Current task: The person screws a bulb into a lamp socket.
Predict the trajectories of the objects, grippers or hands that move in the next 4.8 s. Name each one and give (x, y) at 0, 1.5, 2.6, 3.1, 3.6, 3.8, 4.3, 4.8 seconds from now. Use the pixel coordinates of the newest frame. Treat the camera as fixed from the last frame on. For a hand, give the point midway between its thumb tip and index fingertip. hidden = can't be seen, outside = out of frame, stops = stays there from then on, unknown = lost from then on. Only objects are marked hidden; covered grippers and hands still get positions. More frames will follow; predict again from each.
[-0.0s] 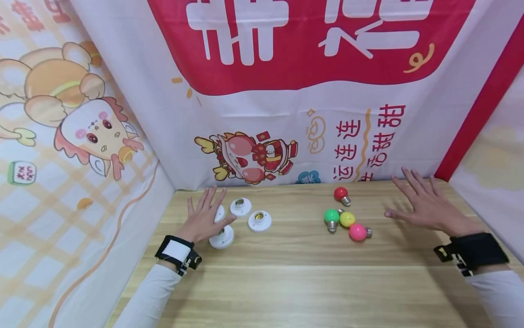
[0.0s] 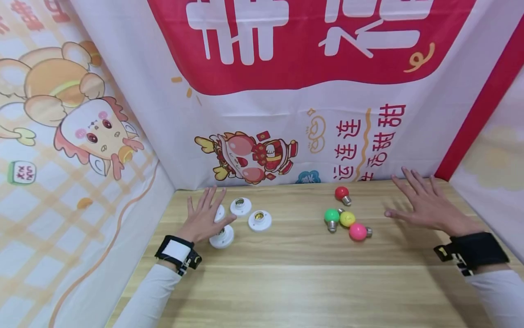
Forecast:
pink light bulb: (359, 232) (359, 232) (358, 231) (358, 233) (358, 235) (359, 234) (354, 229) (349, 223)

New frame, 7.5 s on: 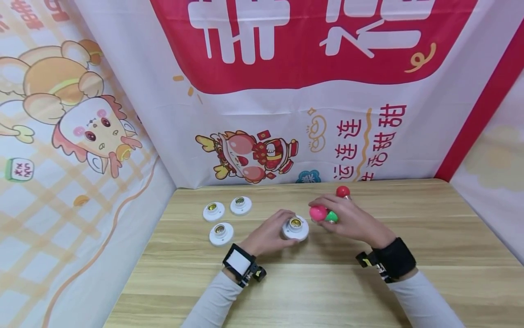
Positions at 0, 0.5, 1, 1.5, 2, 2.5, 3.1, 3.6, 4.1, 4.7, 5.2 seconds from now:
pink light bulb: (318, 213) (312, 215) (310, 218) (311, 220) (310, 220) (308, 220) (311, 221) stops
white round lamp socket: (296, 228) (302, 232) (307, 234) stops
left hand: (293, 228) (299, 232) (304, 231) (306, 228) (305, 230) stops
right hand: (310, 215) (304, 218) (302, 220) (302, 222) (303, 223) (303, 221) (306, 223) stops

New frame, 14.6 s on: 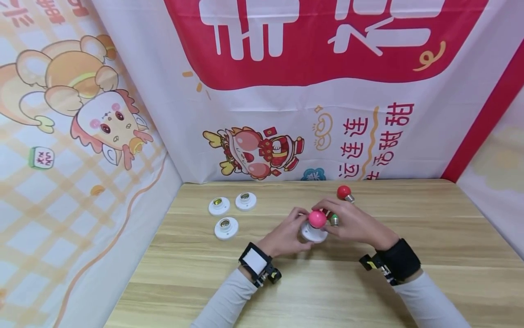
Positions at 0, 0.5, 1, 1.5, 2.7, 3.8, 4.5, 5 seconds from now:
pink light bulb: (317, 219) (326, 222) (330, 225) (335, 226) stops
white round lamp socket: (314, 232) (324, 236) (329, 239) (333, 239) stops
left hand: (309, 230) (317, 233) (321, 237) (324, 237) (297, 231) (234, 223) (228, 226) (228, 226)
right hand: (312, 220) (320, 224) (324, 227) (330, 227) (340, 209) (330, 207) stops

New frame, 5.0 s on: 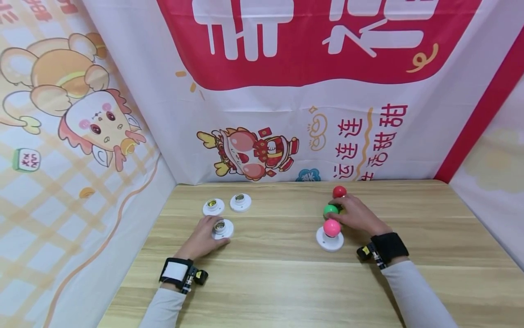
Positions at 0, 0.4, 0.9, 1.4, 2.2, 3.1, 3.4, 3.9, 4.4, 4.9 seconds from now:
green light bulb: (331, 212) (330, 210) (331, 204) (332, 204) (334, 202) (330, 202) (328, 203) (327, 205) stops
white round lamp socket: (223, 230) (223, 229) (226, 228) (228, 228) (234, 229) (246, 229) (252, 230) (260, 230) (270, 231) (281, 230)
left hand: (222, 228) (223, 228) (226, 227) (228, 228) (233, 228) (245, 229) (251, 229) (260, 230) (270, 230) (280, 230)

